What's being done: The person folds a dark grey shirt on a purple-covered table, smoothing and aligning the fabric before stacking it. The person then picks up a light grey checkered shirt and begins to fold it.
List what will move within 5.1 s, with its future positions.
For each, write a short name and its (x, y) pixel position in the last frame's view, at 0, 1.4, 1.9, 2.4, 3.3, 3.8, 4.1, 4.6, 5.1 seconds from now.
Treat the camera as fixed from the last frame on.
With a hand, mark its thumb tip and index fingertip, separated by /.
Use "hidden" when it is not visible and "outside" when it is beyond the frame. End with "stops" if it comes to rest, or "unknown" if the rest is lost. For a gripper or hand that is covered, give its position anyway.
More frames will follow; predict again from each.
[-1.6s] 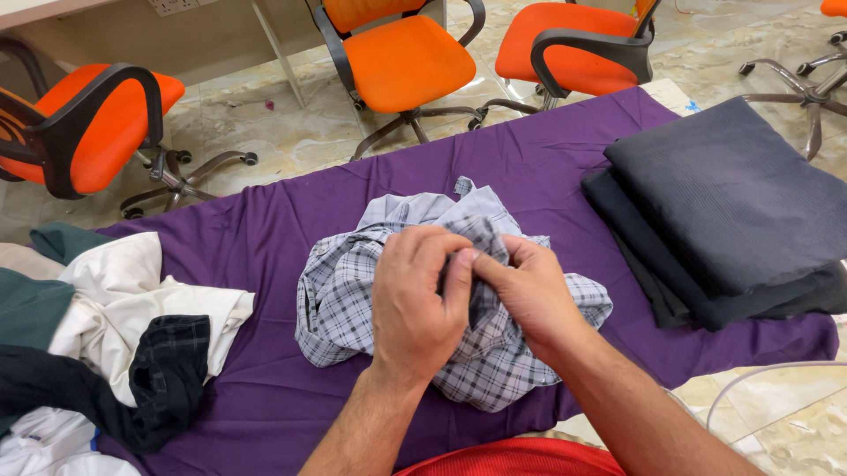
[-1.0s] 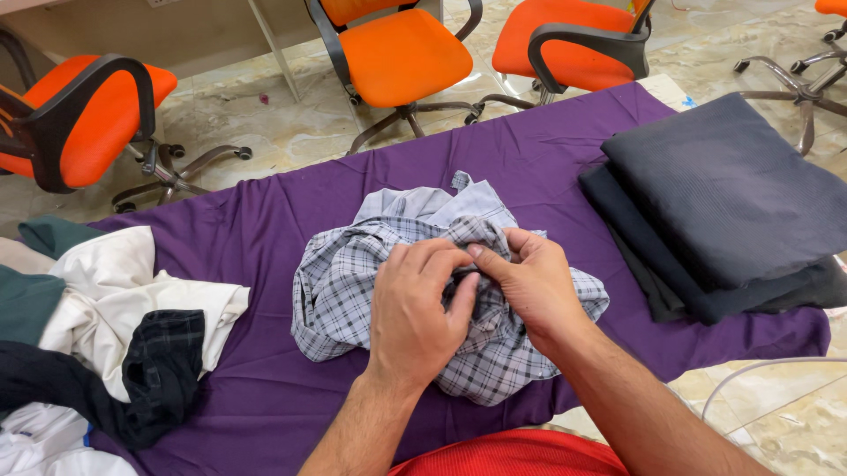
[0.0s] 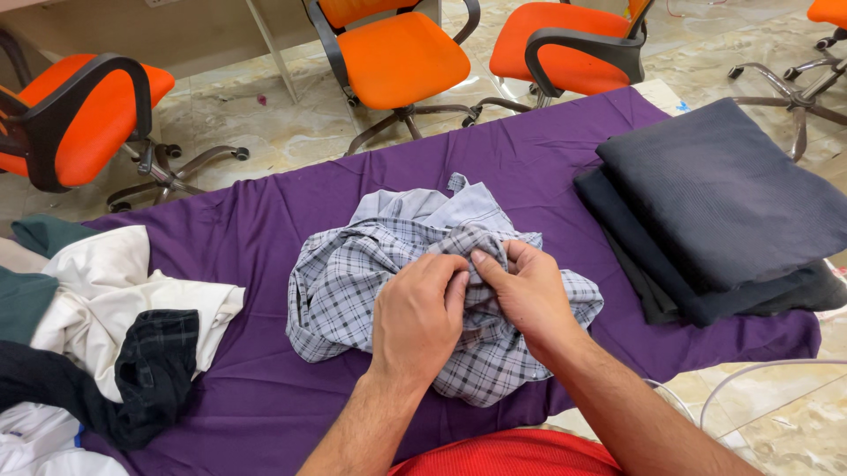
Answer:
light grey checkered shirt: (470, 291) (445, 291) (441, 284) (438, 286) (438, 291) (442, 291) (434, 290) (423, 295) (432, 292)
left hand: (466, 273)/(463, 270) (435, 259)/(446, 274) (403, 319)/(393, 296) (430, 299)/(423, 302) (405, 259)/(380, 221) (433, 276)/(421, 257) (443, 311)/(408, 263) (304, 251)/(291, 228) (454, 283)/(426, 231)
right hand: (477, 253)/(471, 258) (463, 309)/(444, 252) (460, 326)/(467, 318) (461, 318)/(466, 276) (491, 221)/(476, 242) (477, 249)/(462, 265) (488, 236)/(471, 249) (535, 158)/(523, 188) (456, 246)/(445, 263)

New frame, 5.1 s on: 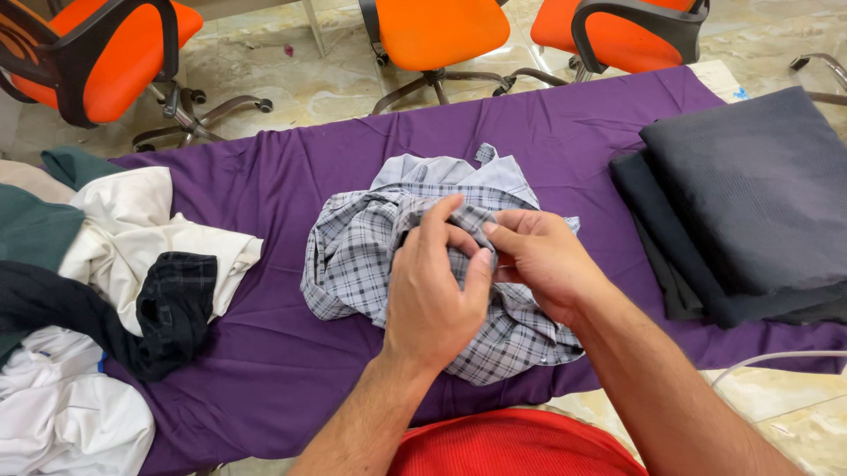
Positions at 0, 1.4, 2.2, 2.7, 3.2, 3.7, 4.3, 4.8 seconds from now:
light grey checkered shirt: (457, 264) (456, 262) (451, 260) (442, 253) (468, 258) (469, 258) (466, 260) (461, 263)
left hand: (482, 256)/(459, 200) (447, 264)/(454, 255) (250, 174)/(255, 187) (409, 196)/(393, 211) (461, 236)/(452, 231) (444, 245)/(452, 230) (455, 239)/(445, 247) (443, 234)/(441, 250)
right hand: (484, 221)/(471, 237) (492, 225)/(467, 229) (605, 219)/(603, 196) (444, 279)/(446, 264) (452, 280)/(444, 246) (483, 266)/(467, 256) (487, 241)/(502, 229) (487, 232)/(491, 246)

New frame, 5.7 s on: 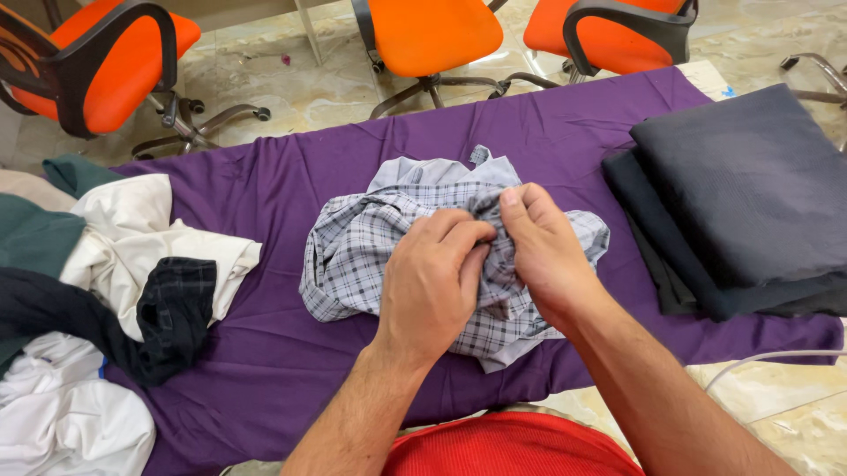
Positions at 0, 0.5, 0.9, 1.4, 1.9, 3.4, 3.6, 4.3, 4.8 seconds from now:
light grey checkered shirt: (487, 264) (473, 255) (460, 252) (453, 253) (462, 254) (465, 246) (478, 241) (468, 247) (490, 262)
left hand: (487, 249)/(487, 236) (464, 272)/(459, 245) (452, 258)/(475, 235) (417, 226)/(409, 220) (461, 284)/(427, 259) (450, 225)/(442, 221) (457, 230)/(480, 222) (471, 256)/(469, 245) (486, 258)/(487, 248)
right hand: (510, 191)/(495, 212) (476, 217)/(480, 243) (507, 269)/(477, 197) (507, 271)/(517, 212) (488, 287)/(510, 237) (462, 262)/(475, 248) (461, 254)/(486, 250) (471, 283)/(457, 212) (532, 250)/(505, 233)

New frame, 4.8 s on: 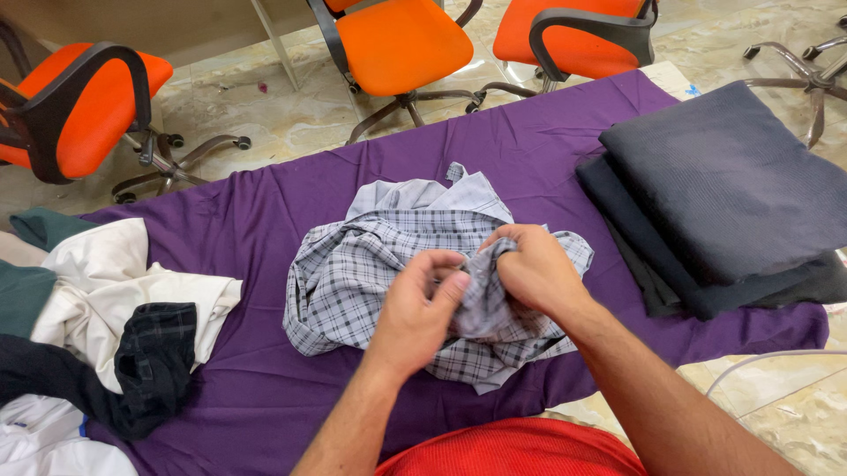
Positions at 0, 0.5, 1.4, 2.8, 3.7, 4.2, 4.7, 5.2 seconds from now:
light grey checkered shirt: (470, 280) (441, 277) (436, 272) (445, 277) (441, 283) (444, 281) (427, 290) (426, 279)
left hand: (464, 278)/(465, 268) (425, 260)/(391, 264) (421, 256)/(424, 263) (431, 267)/(424, 278) (430, 272)/(437, 283) (414, 276)/(426, 272) (415, 275)/(419, 257) (409, 262)/(421, 253)
right hand: (511, 264)/(484, 248) (504, 265)/(471, 254) (438, 288)/(443, 258) (468, 299)/(454, 293) (449, 271)/(463, 287) (477, 241)/(457, 261) (432, 287)/(431, 257) (430, 290)/(434, 296)

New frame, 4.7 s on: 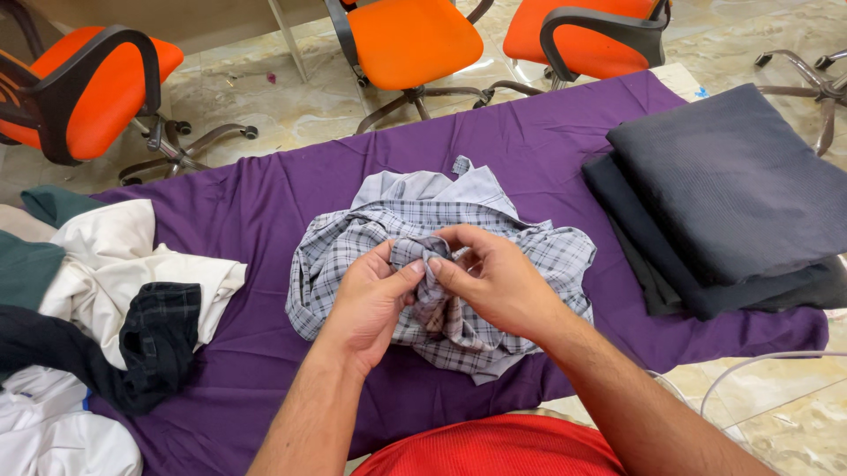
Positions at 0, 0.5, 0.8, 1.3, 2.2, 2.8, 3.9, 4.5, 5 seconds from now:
light grey checkered shirt: (430, 278) (430, 266) (440, 278) (440, 276) (438, 281) (445, 275) (439, 263) stops
left hand: (419, 262)/(424, 245) (414, 248)/(426, 241) (434, 260)/(437, 257) (432, 269)/(418, 281) (438, 254)/(430, 272) (444, 268)/(448, 274) (485, 329)/(446, 326) (484, 337)/(445, 342) (471, 316)/(439, 326)
right hand: (436, 274)/(435, 245) (433, 277)/(437, 284) (445, 256)/(450, 278) (453, 263)/(467, 265) (448, 281)/(437, 269) (461, 284)/(453, 268) (498, 262)/(484, 274) (478, 277)/(458, 274) (486, 270)/(468, 265)

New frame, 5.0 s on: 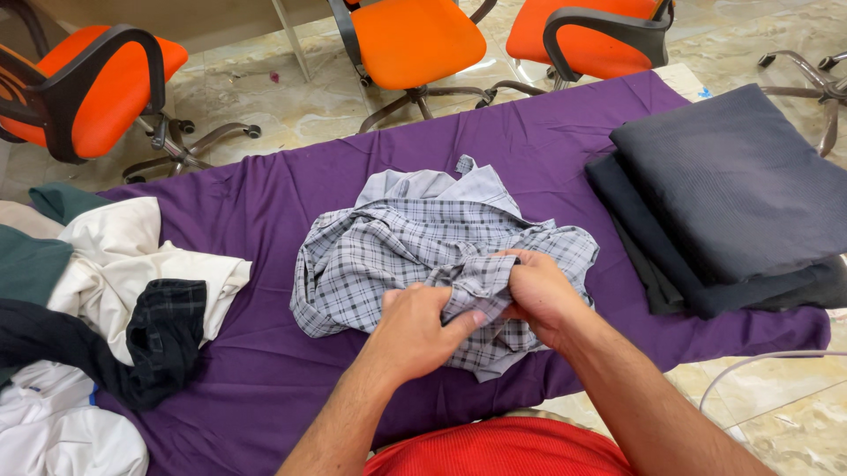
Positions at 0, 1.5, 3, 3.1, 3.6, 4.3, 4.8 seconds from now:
light grey checkered shirt: (443, 264) (441, 278) (451, 204) (454, 193) (482, 249) (466, 263) (455, 285)
left hand: (477, 317)/(445, 327) (416, 320)/(428, 301) (219, 158)/(243, 129) (182, 130)/(213, 100) (415, 280)/(424, 266) (353, 308)/(375, 270) (406, 287)/(428, 290)
right hand: (491, 271)/(473, 266) (493, 211)/(446, 229) (550, 157)/(542, 143) (613, 70)/(604, 72) (474, 312)/(476, 309) (466, 279)/(491, 229) (442, 250)/(443, 257)

